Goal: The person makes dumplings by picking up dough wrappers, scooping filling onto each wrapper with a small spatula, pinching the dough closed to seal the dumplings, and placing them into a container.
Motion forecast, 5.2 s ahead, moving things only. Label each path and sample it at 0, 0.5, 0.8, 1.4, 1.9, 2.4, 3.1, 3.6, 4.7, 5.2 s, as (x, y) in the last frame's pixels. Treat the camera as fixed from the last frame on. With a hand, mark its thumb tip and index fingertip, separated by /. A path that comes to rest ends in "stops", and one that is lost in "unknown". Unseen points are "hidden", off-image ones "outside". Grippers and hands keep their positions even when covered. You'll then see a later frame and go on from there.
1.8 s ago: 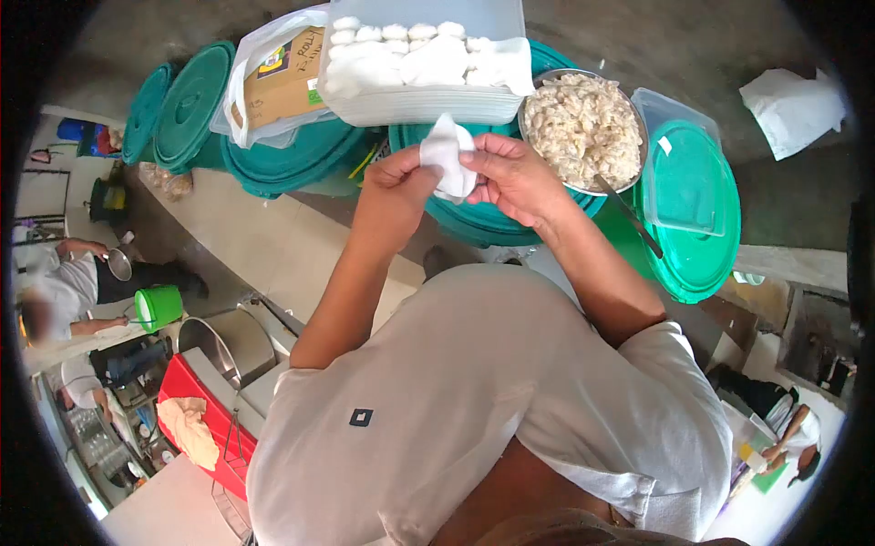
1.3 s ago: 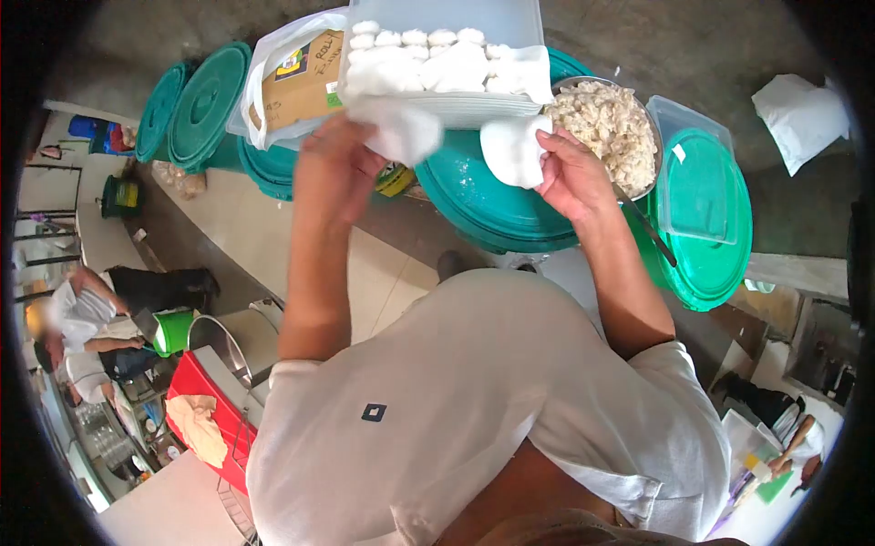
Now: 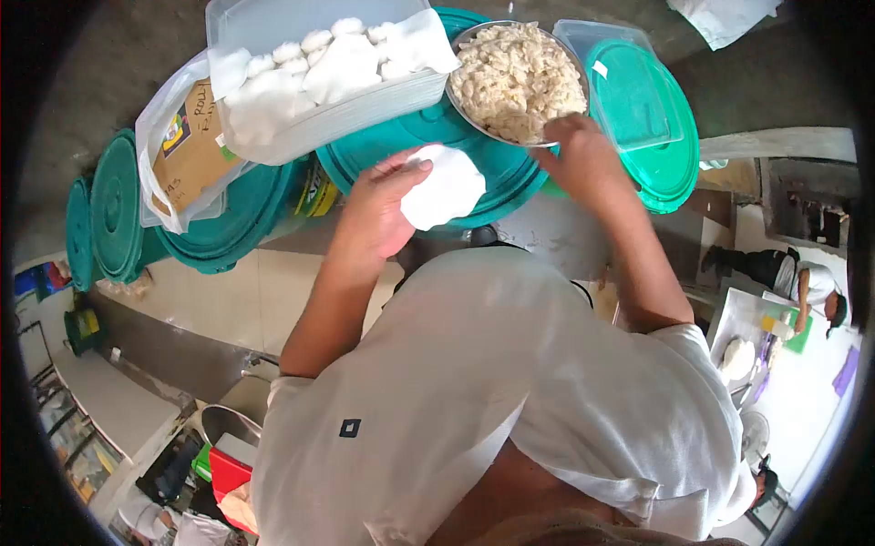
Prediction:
white dough wrapper / dumpling: (443, 187) (494, 185) (509, 175) (520, 160) (512, 160) (506, 162) (523, 148) (527, 144) (560, 171) (555, 177)
small metal spatula: (539, 142) (609, 140) (605, 138) (595, 166) (594, 146) (606, 173) (625, 173) (597, 145) (676, 171) (676, 171)
left hand: (424, 162)/(440, 148) (501, 170)/(502, 164) (497, 153)/(498, 149) (500, 133)/(501, 125) (489, 133)/(495, 128) (482, 138)/(497, 134) (506, 122)/(517, 114) (506, 116)/(517, 109) (555, 154)/(557, 146) (552, 162)/(550, 155)
right hand: (539, 151)/(550, 132) (644, 152)/(622, 141) (611, 137)/(592, 129) (595, 176)/(580, 165) (584, 151)/(569, 140) (604, 177)/(591, 165) (613, 175)/(603, 163) (587, 153)/(584, 146) (584, 171)/(580, 164) (577, 175)/(571, 173)

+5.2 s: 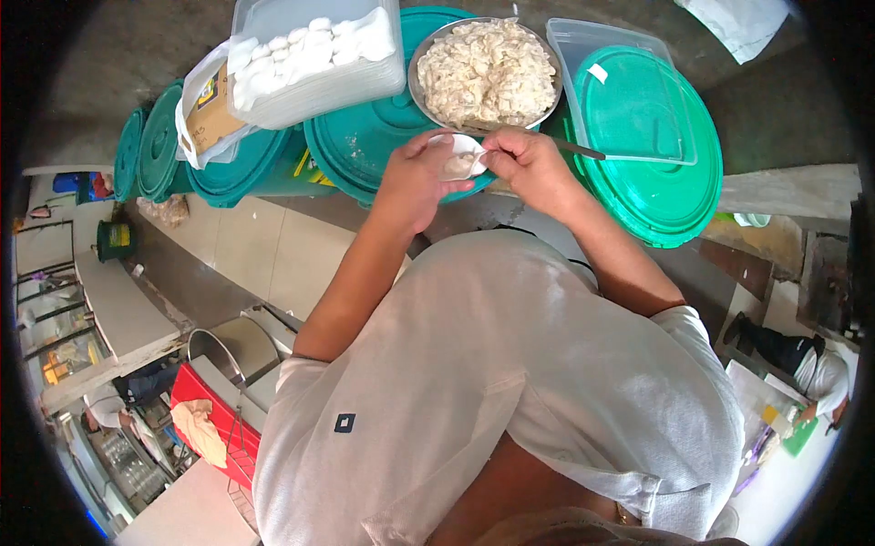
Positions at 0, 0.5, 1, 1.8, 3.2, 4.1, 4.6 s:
left hand: (448, 139)/(461, 135) (451, 138)/(464, 139) (475, 167)/(476, 153) (464, 155)/(469, 153) (464, 154)/(468, 151) (456, 151)/(459, 145) (450, 141)/(460, 147)

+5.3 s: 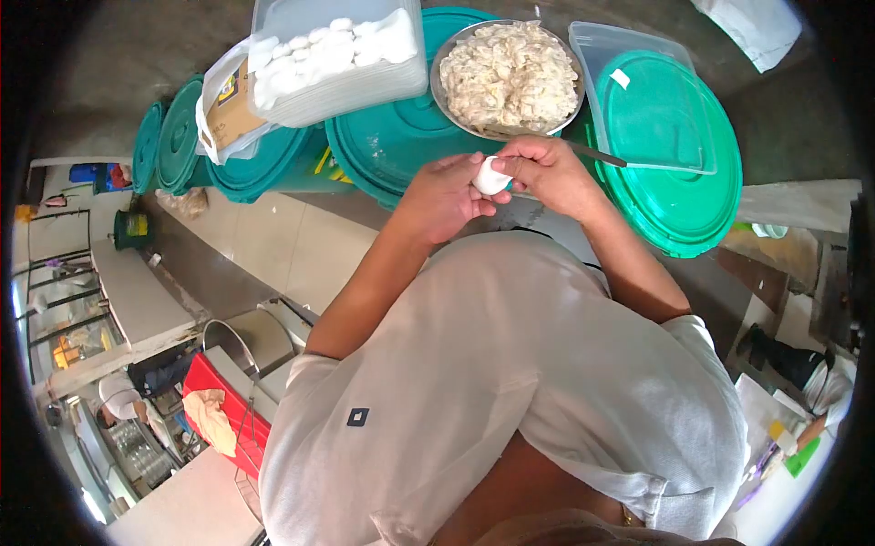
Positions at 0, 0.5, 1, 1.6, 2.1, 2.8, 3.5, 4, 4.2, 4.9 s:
white dough wrapper / dumpling: (491, 175) (488, 153) (460, 158) (356, 50) (361, 15) stops
white dough wrapper: (394, 37) (394, 37) (394, 37) (394, 37) (394, 37) (400, 38) (419, 165) (460, 171) (445, 153) (454, 153)
small metal spatula: (569, 145) (569, 145) (569, 145) hidden hidden hidden hidden (533, 140) (523, 122) (520, 130)
left hand: (477, 155)/(495, 162) (475, 156)/(467, 132) (441, 143)/(457, 146) (330, 91)/(352, 86) (322, 123)/(338, 123) (338, 127)/(353, 127) (396, 138)/(414, 130) (460, 149)/(470, 146) (441, 139)/(447, 132) (431, 124)/(440, 125)
right hand: (499, 163)/(491, 168) (497, 145)/(493, 153) (471, 148)/(465, 153) (360, 55)/(361, 40) (357, 12)/(362, 5) (400, 22)/(413, 18) (471, 143)/(481, 129) (577, 162)/(566, 150) (573, 149)/(559, 134) (559, 144)/(549, 141)

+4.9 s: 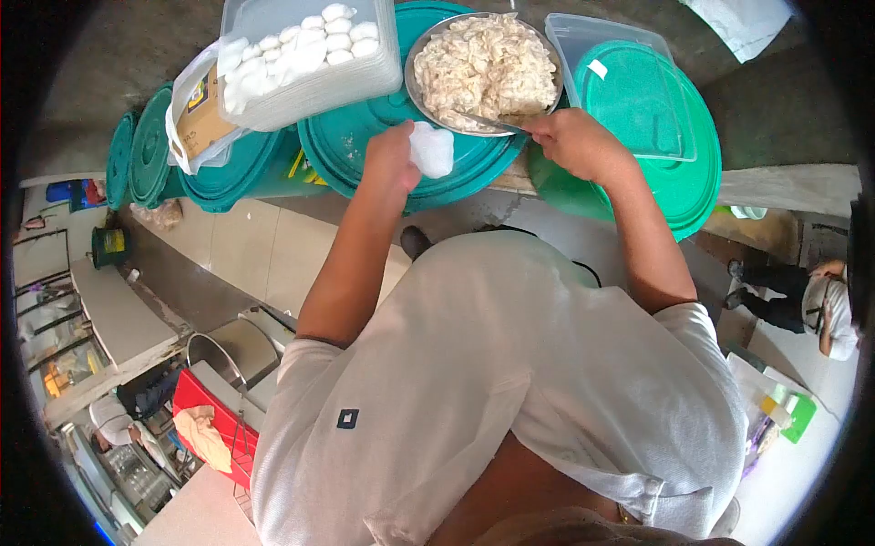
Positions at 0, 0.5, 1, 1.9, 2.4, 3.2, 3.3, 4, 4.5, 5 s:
white dough wrapper: (431, 150) (440, 138) (425, 113) (414, 149) (311, 190) (232, 230) (230, 220) (229, 169) (218, 173) (221, 179)
small metal spatula: (500, 124) (487, 141) (482, 133) (517, 127) (485, 135) stops
clear plastic container of dumplings: (309, 46) (309, 46) (309, 46) (309, 46) (309, 46) (309, 46) (309, 46) (302, 40) (313, 36) (287, 31)
left hand: (407, 121)/(416, 122) (412, 110)/(424, 110) (389, 95)/(413, 88) (384, 121)/(413, 118) (276, 169)/(305, 163) (204, 219)/(219, 211) (202, 211)/(217, 201) (204, 156)/(222, 148) (193, 160)/(210, 150) (196, 168)/(212, 160)
right hand: (540, 137)/(530, 135) (536, 168)/(516, 151) (543, 168)/(525, 150) (532, 145)/(537, 127) (362, 209)/(370, 187) (266, 206)/(274, 191) (268, 193)/(278, 180) (370, 8)/(390, 2) (388, 1)/(405, 2) outside

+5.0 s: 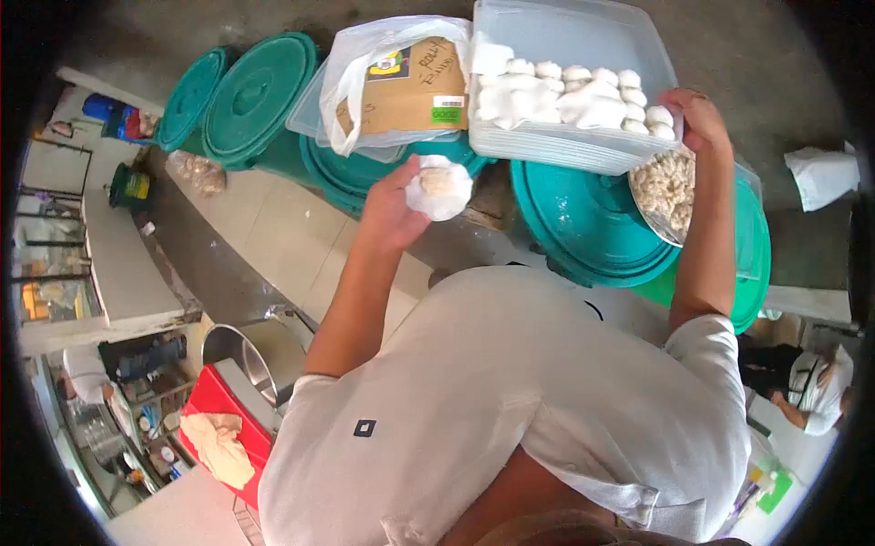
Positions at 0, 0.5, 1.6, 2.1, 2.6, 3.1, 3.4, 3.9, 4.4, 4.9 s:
white dough wrapper: (439, 187) (478, 177) (375, 140) (295, 150) (315, 136) (322, 138) (326, 144) (433, 179) (484, 170) (490, 162)
clear plastic container of dumplings: (571, 75) (578, 72) (489, 40) (376, 57) (390, 58) (391, 67) stops
left hand: (414, 158)/(436, 159) (455, 143)/(479, 142) (331, 118)/(364, 102) (266, 140)/(288, 126) (293, 124)/(311, 114) (297, 128)/(316, 117) (301, 135)/(318, 124) (417, 156)/(432, 153) (486, 135)/(489, 138) (492, 127)/(494, 133)
right hand: (668, 94)/(661, 97) (680, 92)/(672, 94) (604, 56)/(600, 59) (449, 50)/(453, 55) (462, 56)/(470, 51) (537, 133)/(545, 131) (537, 130)/(543, 130) (529, 132)/(540, 131) (523, 135)/(533, 131) (523, 126)/(538, 124)

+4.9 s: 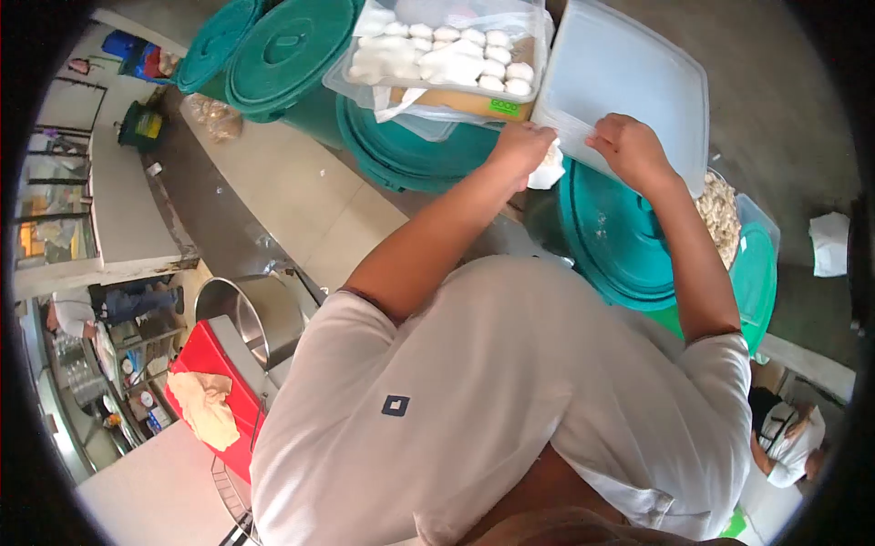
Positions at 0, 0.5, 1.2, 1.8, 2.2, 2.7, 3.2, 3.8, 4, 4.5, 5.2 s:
white dough wrapper: (545, 165) (549, 155) (545, 166) (561, 203) (578, 228) (580, 221) (472, 193) (442, 134) (445, 113) (436, 104) (424, 120)
clear plastic container of dumplings: (448, 45) (448, 45) (448, 45) (448, 45) (448, 45) (448, 45) (448, 45) (525, 70) (527, 68) (537, 73) (576, 77)
empty clear plastic container: (628, 93) (629, 88) (821, 269) (769, 378) (773, 318) (757, 294) (757, 294) (757, 294) (757, 294) (757, 294) hidden
left hand: (556, 131)/(555, 136) (560, 122)/(561, 128) (561, 134)/(558, 137) (576, 167)/(574, 179) (590, 194)/(590, 206) (588, 190)/(588, 199) (464, 163)/(478, 170) (432, 102)/(446, 111) (436, 81)/(449, 89) (427, 72)/(441, 81) (406, 78)/(440, 85)
right hand: (593, 140)/(607, 142) (608, 127)/(619, 128) (827, 195)/(831, 209) (772, 359)/(772, 364) (764, 297)/(768, 303) (737, 223)/(739, 217) (582, 145)/(571, 155) (598, 129)/(580, 131) (592, 126)/(578, 126) (585, 122)/(578, 121) (639, 165)/(627, 163)

